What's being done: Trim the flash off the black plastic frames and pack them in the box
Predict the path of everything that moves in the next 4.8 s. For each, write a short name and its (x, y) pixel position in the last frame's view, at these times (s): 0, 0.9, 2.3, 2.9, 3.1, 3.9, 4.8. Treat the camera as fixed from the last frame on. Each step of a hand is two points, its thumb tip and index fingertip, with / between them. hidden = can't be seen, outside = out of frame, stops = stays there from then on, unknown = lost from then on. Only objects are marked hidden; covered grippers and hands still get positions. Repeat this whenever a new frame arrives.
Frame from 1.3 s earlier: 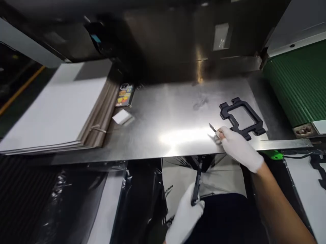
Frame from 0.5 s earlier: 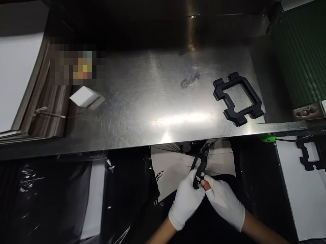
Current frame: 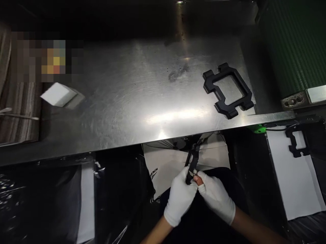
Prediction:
black plastic frame: (193, 161) (191, 161) (177, 171) (175, 171) (175, 171) (176, 171) (180, 168)
slim utility knife: (198, 176) (217, 159) (195, 180) (194, 181) (194, 180) (195, 180) hidden
left hand: (196, 181)/(198, 176) (188, 179)/(197, 164) (191, 181)/(186, 177) (191, 179)/(185, 177) (190, 179)/(184, 178) (191, 178)/(184, 183) (195, 192)/(189, 183)
right hand: (195, 176)/(192, 181) (205, 158)/(209, 153) (194, 179)/(197, 186) stops

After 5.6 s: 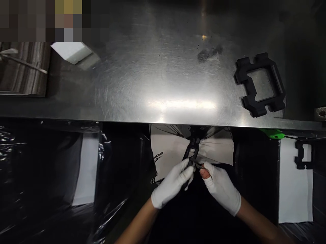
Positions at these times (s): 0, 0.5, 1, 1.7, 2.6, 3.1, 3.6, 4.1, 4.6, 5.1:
black plastic frame: (191, 157) (178, 163) (169, 148) (136, 95) (141, 94) (145, 93) (124, 105) (149, 123) (148, 136) (156, 145)
slim utility knife: (201, 167) (213, 162) (225, 140) (176, 116) (174, 113) (182, 104) (208, 97) stops
left hand: (195, 165)/(194, 173) (169, 154)/(187, 163) unknown
right hand: (201, 168)/(204, 179) (210, 164)/(211, 174) (222, 146)/(214, 142) (176, 116)/(177, 112) (177, 111)/(181, 114) (188, 103)/(188, 106) (192, 94)/(188, 82) (212, 106)/(198, 88) (162, 133)/(156, 116) (150, 117)/(183, 122)

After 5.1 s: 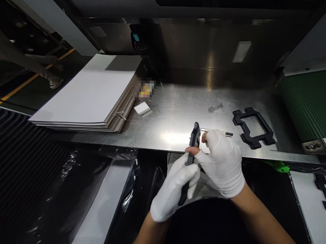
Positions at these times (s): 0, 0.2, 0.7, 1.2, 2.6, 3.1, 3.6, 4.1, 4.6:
black plastic frame: (191, 157) (191, 160) (188, 149) (145, 166) (148, 186) (154, 185) (157, 182) (157, 179) (153, 184)
small white sponge block: (142, 108) (142, 108) (142, 108) (142, 108) (149, 171) (159, 168) (164, 171) (166, 173) (163, 177)
left hand: (198, 166)/(193, 179) (198, 161)/(198, 171) (206, 171)/(200, 161) (165, 180)/(154, 163) (147, 183)/(154, 177) (158, 181)/(161, 186) (163, 177)/(165, 185) (163, 176)/(165, 184) (159, 179)/(162, 187)
right hand: (192, 142)/(204, 147) (222, 131)/(218, 129) (203, 139)/(203, 143) (165, 149)/(168, 154) (149, 181)/(140, 171) (163, 180)/(150, 170) (168, 179)/(154, 168) (170, 180)/(158, 169) (168, 185)/(154, 175)

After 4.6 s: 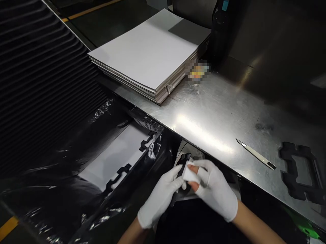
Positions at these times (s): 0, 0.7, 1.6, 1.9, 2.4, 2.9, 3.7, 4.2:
black plastic frame: (179, 175) (179, 178) (183, 182) (185, 181) (182, 175) (179, 173) (179, 180) (177, 178)
small white sponge block: (191, 173) (192, 169) (226, 159) (203, 170) (187, 207) (183, 198) (195, 190) (191, 179)
left hand: (188, 174)/(186, 181) (189, 177)/(188, 185) (191, 180)/(187, 191) (194, 179)/(191, 188) (189, 175)/(188, 182) (188, 173)/(190, 176) (188, 173)/(191, 172) (186, 173)/(189, 168)
right hand: (192, 183)/(186, 167) (192, 183)/(185, 167) (222, 165)/(223, 152) (201, 180)/(199, 163) (193, 212)/(186, 192) (189, 206)/(182, 188) (193, 201)/(189, 180) (193, 195)/(186, 178)

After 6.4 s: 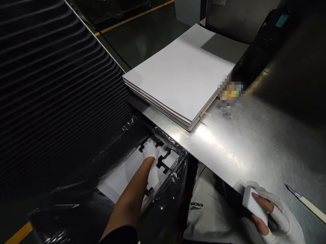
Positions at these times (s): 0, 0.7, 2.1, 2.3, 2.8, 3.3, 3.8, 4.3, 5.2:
black plastic frame: outside outside (251, 240) (256, 242) (256, 241) (257, 240) (244, 241) (244, 240) (240, 238)
slim utility knife: (309, 204) (296, 187) outside outside outside outside outside outside outside
small white sponge block: (255, 205) (223, 112) stops
left hand: (161, 145)/(157, 140) (183, 203)/(185, 211) outside outside outside outside outside outside outside
right hand: (255, 210)/(253, 193) (316, 196)/(311, 177) outside outside outside outside outside outside outside

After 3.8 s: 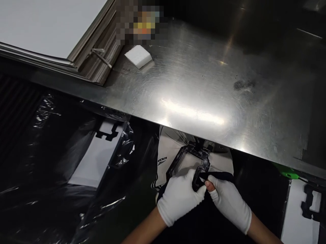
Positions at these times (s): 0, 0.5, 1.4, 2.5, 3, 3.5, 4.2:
black plastic frame: (185, 168) (187, 168) (183, 168) (185, 120) (204, 113) (207, 113) (141, 181)
slim utility knife: (205, 181) (204, 183) (205, 180) (218, 130) (205, 128) (213, 123) (225, 106)
left hand: (204, 183)/(198, 178) (200, 182)/(196, 180) (198, 179)/(191, 183) (182, 140)/(185, 148) (205, 129)/(192, 147) (206, 130)/(207, 135) (143, 233)/(145, 207)
right hand: (206, 181)/(210, 193) (204, 183)/(207, 194) (206, 182)/(207, 194) (220, 138)/(214, 131) (208, 131)/(208, 129) (217, 125)/(215, 123) (157, 83)/(158, 73)

